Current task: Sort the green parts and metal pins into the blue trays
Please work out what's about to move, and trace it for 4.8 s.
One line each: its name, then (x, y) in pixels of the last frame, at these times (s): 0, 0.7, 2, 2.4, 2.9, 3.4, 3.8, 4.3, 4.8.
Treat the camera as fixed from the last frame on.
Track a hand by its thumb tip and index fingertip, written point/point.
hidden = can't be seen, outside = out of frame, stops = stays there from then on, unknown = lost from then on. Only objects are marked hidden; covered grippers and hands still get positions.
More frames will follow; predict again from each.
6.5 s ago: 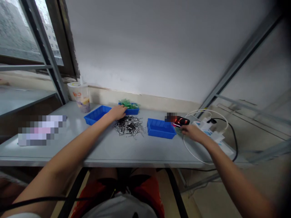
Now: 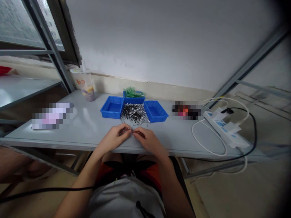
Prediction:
right hand: (135, 134)/(133, 135) (137, 133)/(134, 133) (138, 132)/(137, 136) (139, 130)/(138, 137) (139, 129)/(138, 139) (138, 132)/(136, 133) (141, 129)/(139, 135) stops

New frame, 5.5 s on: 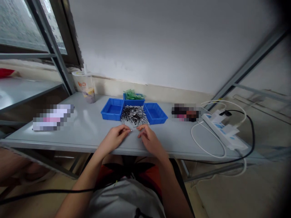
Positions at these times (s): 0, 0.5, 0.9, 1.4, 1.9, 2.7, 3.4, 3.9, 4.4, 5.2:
left hand: (130, 131)/(130, 133) (130, 131)/(130, 133) (129, 130)/(129, 132) (129, 130)/(129, 131) (129, 129)/(130, 127) (130, 130)/(131, 129) (130, 130)/(131, 131) (130, 130)/(131, 130) (131, 133)/(131, 134) (130, 130)/(130, 133)
right hand: (144, 134)/(139, 130) (142, 135)/(135, 133) (141, 135)/(135, 132) (141, 134)/(135, 132) (145, 129)/(145, 121) (140, 132)/(138, 130) (140, 131)/(138, 128) (143, 130)/(139, 131) (141, 134)/(136, 135) (137, 137)/(132, 136)

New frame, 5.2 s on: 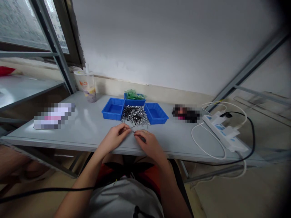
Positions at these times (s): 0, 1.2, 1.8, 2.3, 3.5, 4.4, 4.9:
right hand: (137, 137)/(133, 136) (138, 135)/(135, 135) (142, 133)/(139, 132) (140, 133)/(137, 132) (139, 135)/(136, 137) (138, 135)/(135, 137) (136, 137)/(133, 138)

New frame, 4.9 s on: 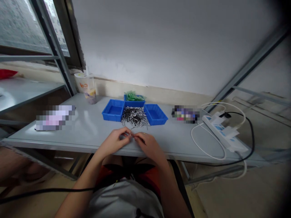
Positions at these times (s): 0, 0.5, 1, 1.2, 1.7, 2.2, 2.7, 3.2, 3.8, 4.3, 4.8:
right hand: (136, 138)/(133, 139) (137, 137)/(134, 138) (142, 133)/(137, 134) (141, 133)/(137, 134) (140, 135)/(137, 134) (140, 135)/(137, 135) (141, 136)/(138, 137) (140, 137)/(137, 137) (139, 138)/(136, 139) (133, 138)/(131, 140) (136, 135)/(133, 136)

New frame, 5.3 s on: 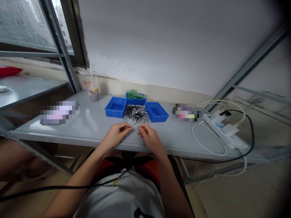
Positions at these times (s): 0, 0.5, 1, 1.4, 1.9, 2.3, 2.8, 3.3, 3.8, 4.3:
thin silver metal pin: (136, 128) (134, 129) (134, 130) (135, 127) (134, 130) (135, 130) (136, 128) (135, 127) (135, 127) (155, 108)
right hand: (140, 128)/(138, 130) (136, 133)/(134, 135) (137, 131)/(135, 133) (140, 129)/(137, 130) (135, 134)/(132, 136) (136, 131)/(134, 130) (140, 129)/(139, 130) (140, 129)/(138, 129) (140, 130)/(138, 129) (159, 111)/(157, 108)

